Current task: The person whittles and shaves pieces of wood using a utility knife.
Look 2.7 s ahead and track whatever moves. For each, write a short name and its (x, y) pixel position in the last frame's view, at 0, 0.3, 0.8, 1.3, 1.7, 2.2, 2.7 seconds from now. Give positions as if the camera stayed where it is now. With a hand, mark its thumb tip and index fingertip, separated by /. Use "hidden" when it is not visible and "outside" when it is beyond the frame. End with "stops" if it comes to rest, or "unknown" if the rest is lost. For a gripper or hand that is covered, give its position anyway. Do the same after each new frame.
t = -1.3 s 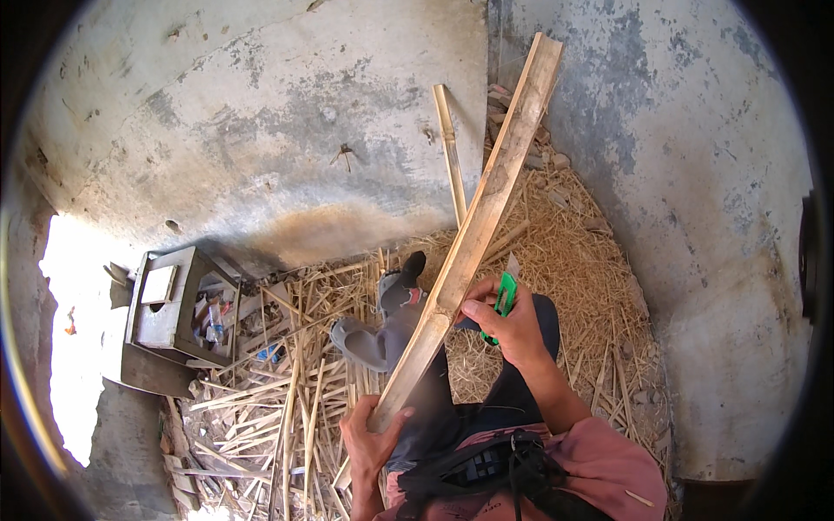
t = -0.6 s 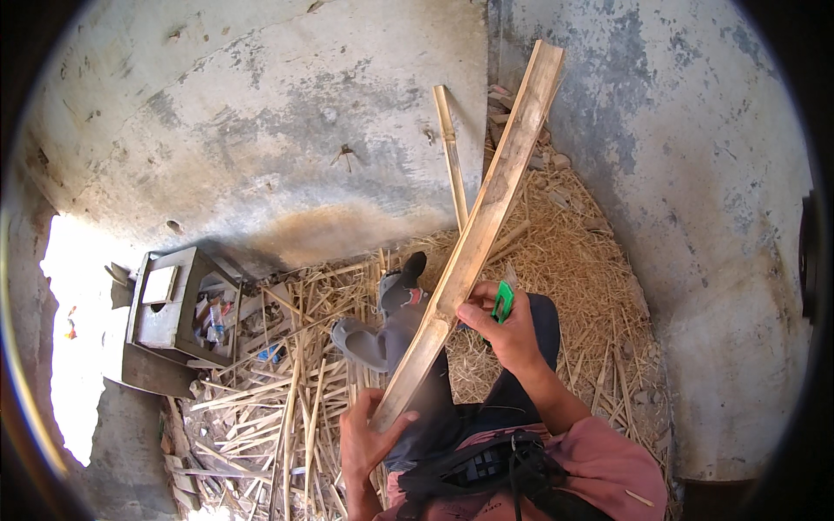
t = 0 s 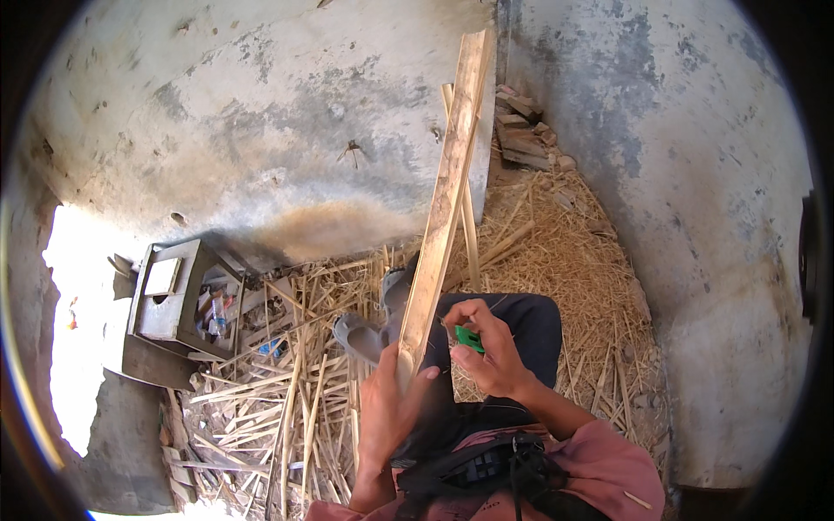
long split bamboo strip: (437, 247) (443, 246) (449, 248) (445, 263) (460, 311) (451, 321) (449, 335)
green utility knife: (468, 339) (458, 354) (449, 355) (448, 350) (515, 263) (511, 280) (527, 253)
left hand: (430, 371)/(404, 344) (442, 378)/(409, 342) (438, 374)/(406, 355) (431, 372)/(403, 372) (437, 395)/(415, 393) (422, 390)/(404, 400) (419, 406)/(400, 415)
right hand: (444, 346)/(446, 321) (449, 370)/(455, 343) (444, 369)/(449, 343) (442, 362)/(453, 340) (500, 275)/(512, 264) (501, 287)/(512, 270) (516, 261)/(526, 244)

